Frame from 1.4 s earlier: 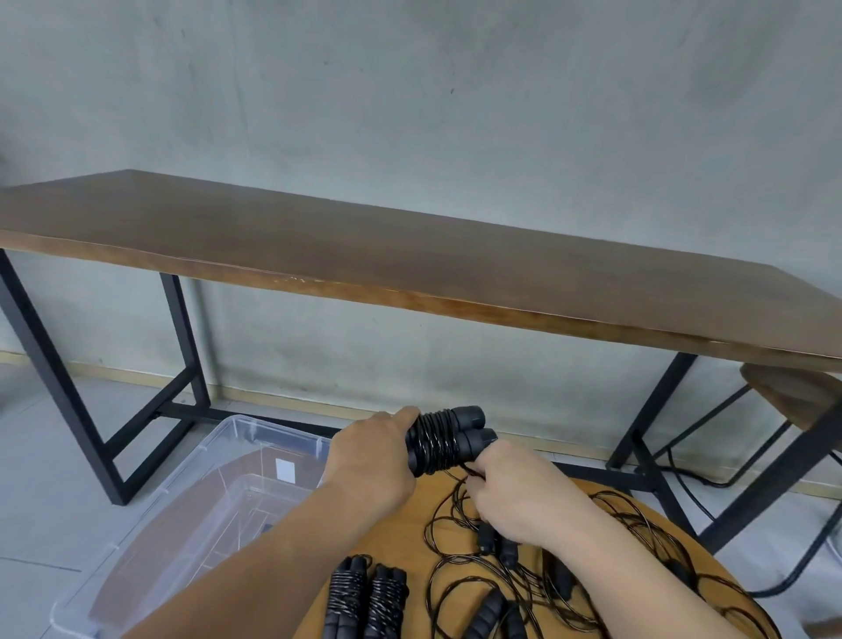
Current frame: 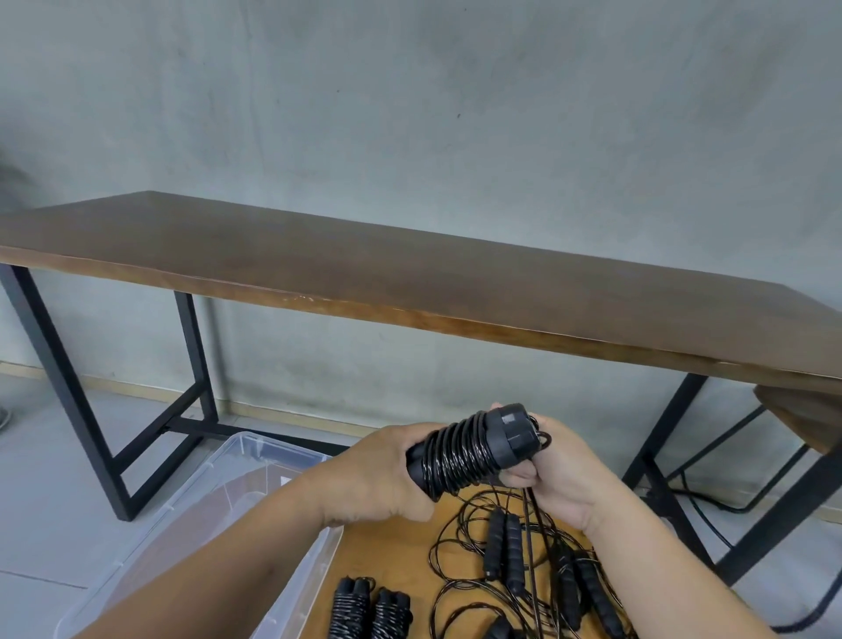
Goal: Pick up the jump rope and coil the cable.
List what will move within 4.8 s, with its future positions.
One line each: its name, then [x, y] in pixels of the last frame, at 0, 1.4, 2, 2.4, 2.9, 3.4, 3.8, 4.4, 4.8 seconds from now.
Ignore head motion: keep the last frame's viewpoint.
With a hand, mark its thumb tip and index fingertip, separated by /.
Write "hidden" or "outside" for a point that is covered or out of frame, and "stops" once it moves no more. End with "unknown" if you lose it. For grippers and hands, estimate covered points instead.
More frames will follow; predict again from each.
black jump rope with foam handles: [467, 452] [452, 504] [464, 491] [465, 443] [479, 457] [453, 469] [451, 466] [457, 472] [462, 471]
left hand: [432, 513]/[469, 467] [404, 523]/[455, 474] [408, 562]/[447, 538] [445, 526]/[455, 491] [509, 503]/[491, 418] [497, 433]/[495, 427] [480, 417]/[482, 440] [481, 422]/[486, 445] [492, 431]/[491, 428]
right hand: [492, 422]/[490, 440] [492, 485]/[492, 493] [490, 438]/[494, 462] [508, 432]/[478, 423] [475, 418]/[474, 417] [484, 402]/[448, 438] [493, 442]/[476, 424] [523, 432]/[522, 418] [543, 411]/[541, 400]

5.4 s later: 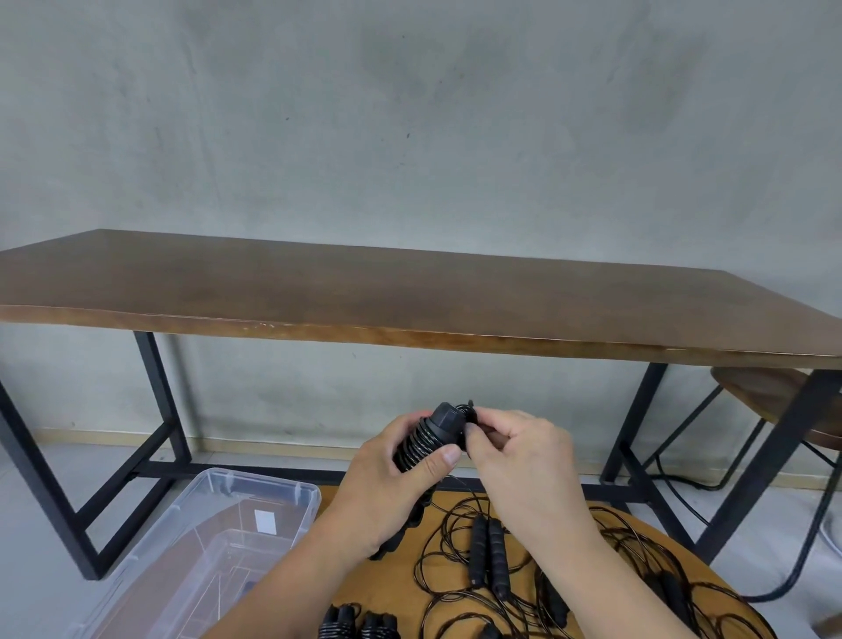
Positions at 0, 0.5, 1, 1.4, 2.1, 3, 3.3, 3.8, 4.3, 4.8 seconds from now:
black jump rope with foam handles: [421, 468] [427, 474] [422, 478] [425, 478] [428, 468] [376, 610] outside outside outside outside
left hand: [462, 444]/[445, 414] [465, 440]/[450, 414] [452, 438]/[445, 420] [418, 406]/[468, 439] [453, 448]/[439, 411] [359, 603]/[372, 562] outside/[350, 611] outside/[338, 623] [354, 627]/[350, 602] outside
right hand: [466, 422]/[447, 413] [482, 428]/[471, 402] [468, 432]/[468, 416] [482, 439]/[483, 428] [456, 433]/[458, 406] [388, 595]/[387, 580] [371, 629]/[365, 621] [366, 635]/[372, 629] [379, 636]/[387, 632] outside

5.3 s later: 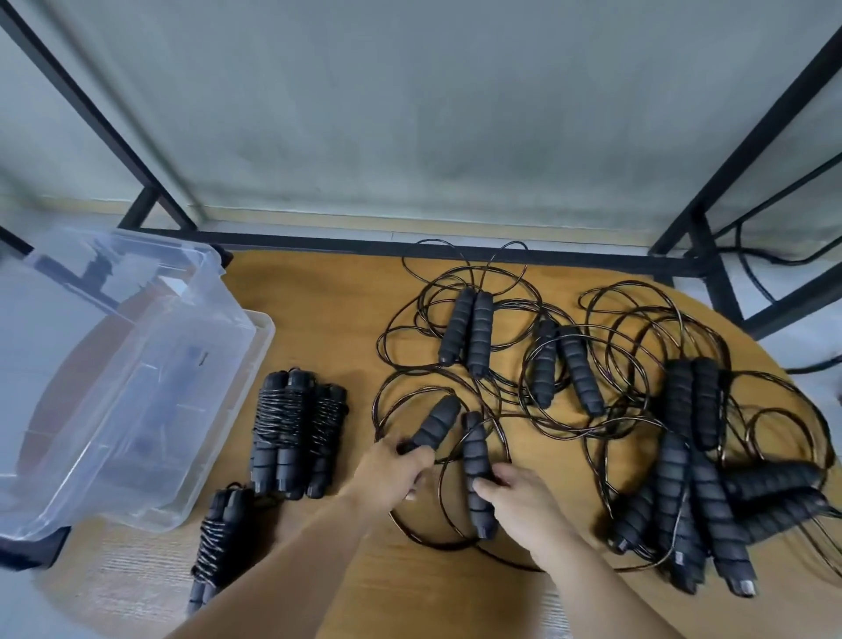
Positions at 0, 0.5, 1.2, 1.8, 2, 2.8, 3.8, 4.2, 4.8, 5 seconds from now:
black jump rope with foam handles: [457, 451] [443, 455] [399, 424] [333, 159] hidden hidden hidden hidden hidden hidden
left hand: [434, 455]/[425, 454] [450, 461]/[447, 456] [421, 412]/[402, 392] [447, 140]/[347, 42] unknown
right hand: [472, 479]/[475, 480] [464, 477]/[444, 466] [411, 392]/[408, 401] [393, 68]/[390, 178] unknown

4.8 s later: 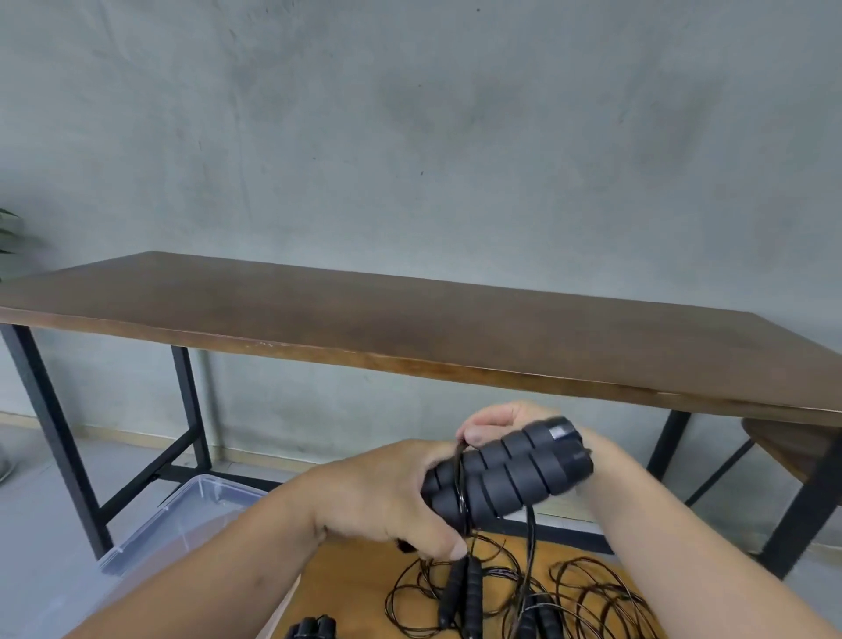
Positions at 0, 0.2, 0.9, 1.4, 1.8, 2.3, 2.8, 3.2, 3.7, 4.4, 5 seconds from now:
black jump rope with foam handles: [500, 477] [472, 465] [454, 463] [440, 494] [491, 515] [486, 465] [439, 453] [413, 457] [372, 515] [348, 479] [345, 469]
left hand: [463, 548]/[489, 493] [448, 535]/[464, 485] [435, 505]/[439, 455] [415, 488]/[439, 450] [437, 515]/[463, 488] [453, 523]/[464, 455] [413, 483]/[423, 424] [375, 474]/[385, 430] [347, 477]/[371, 457] [282, 508]/[328, 470] [317, 498]/[324, 452]
right hand: [461, 446]/[456, 449] [450, 466]/[446, 476] [445, 521]/[423, 530] [445, 510]/[455, 531] [455, 467]/[464, 457] [453, 450]/[456, 452] [431, 490]/[419, 526] [405, 507]/[414, 542] [333, 490]/[348, 498] [344, 433]/[328, 449] [324, 508]/[303, 534]

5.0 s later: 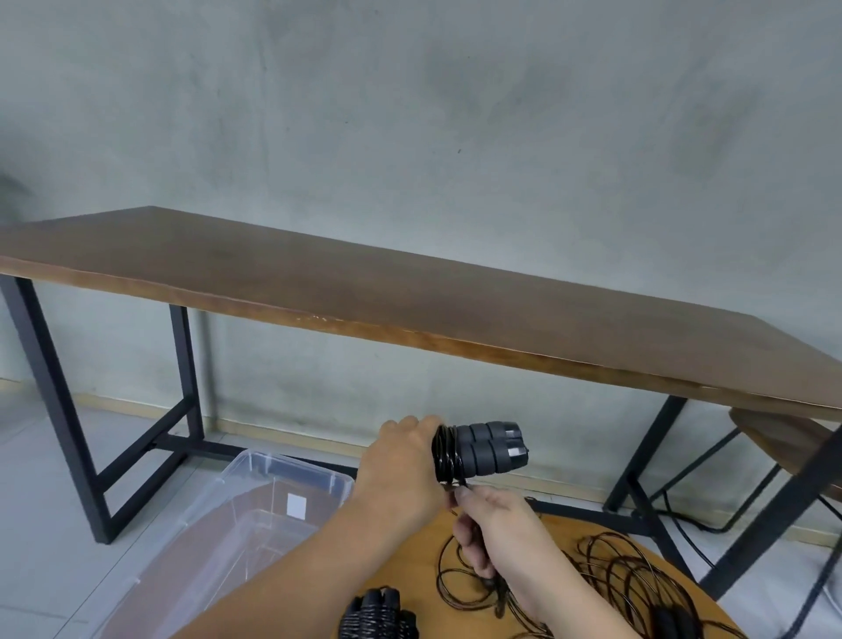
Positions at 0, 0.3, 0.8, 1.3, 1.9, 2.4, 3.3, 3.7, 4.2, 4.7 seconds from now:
black jump rope with foam handles: [474, 451] [426, 490] [446, 567] [465, 531] [502, 495] [578, 489] [493, 410] [445, 383] [459, 401] [533, 461]
left hand: [444, 478]/[445, 433] [373, 501]/[389, 459] [399, 564]/[424, 517] [427, 565]/[460, 523] [474, 536]/[491, 486] [552, 515]/[551, 477] [445, 437]/[451, 394] [392, 404]/[398, 370] [411, 417]/[417, 377] [483, 479]/[507, 444]
right hand: [459, 488]/[443, 513] [427, 543]/[417, 578] [429, 536]/[446, 543] [452, 491]/[461, 505] [519, 511]/[513, 547] [588, 518]/[595, 554] [505, 438]/[496, 454] [465, 420]/[460, 444] [485, 425]/[493, 444] [526, 443]/[538, 436]

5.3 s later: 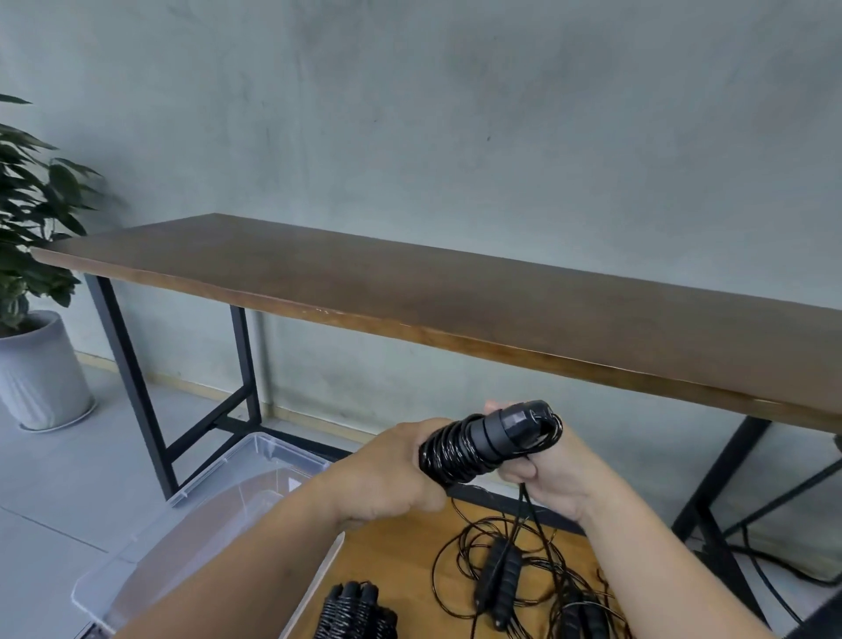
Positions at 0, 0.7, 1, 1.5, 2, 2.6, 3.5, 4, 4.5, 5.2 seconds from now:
black jump rope with foam handles: [484, 444] [471, 441] [466, 451] [460, 476] [489, 504] [490, 474] [464, 446] [454, 480] [470, 525] [465, 468]
left hand: [436, 509]/[468, 471] [427, 469]/[451, 437] [413, 453]/[435, 412] [417, 463]/[446, 427] [442, 495]/[483, 469] [449, 516]/[490, 462] [420, 471]/[446, 433] [401, 474]/[432, 433] [425, 531]/[469, 508] [435, 545]/[465, 501]
right hand: [484, 420]/[494, 437] [482, 472]/[465, 492] [467, 498]/[480, 537] [473, 487]/[484, 505] [486, 470]/[505, 476] [498, 425]/[498, 456] [478, 492]/[481, 540] [488, 497]/[511, 528] [473, 483]/[479, 490] [500, 450]/[489, 477]

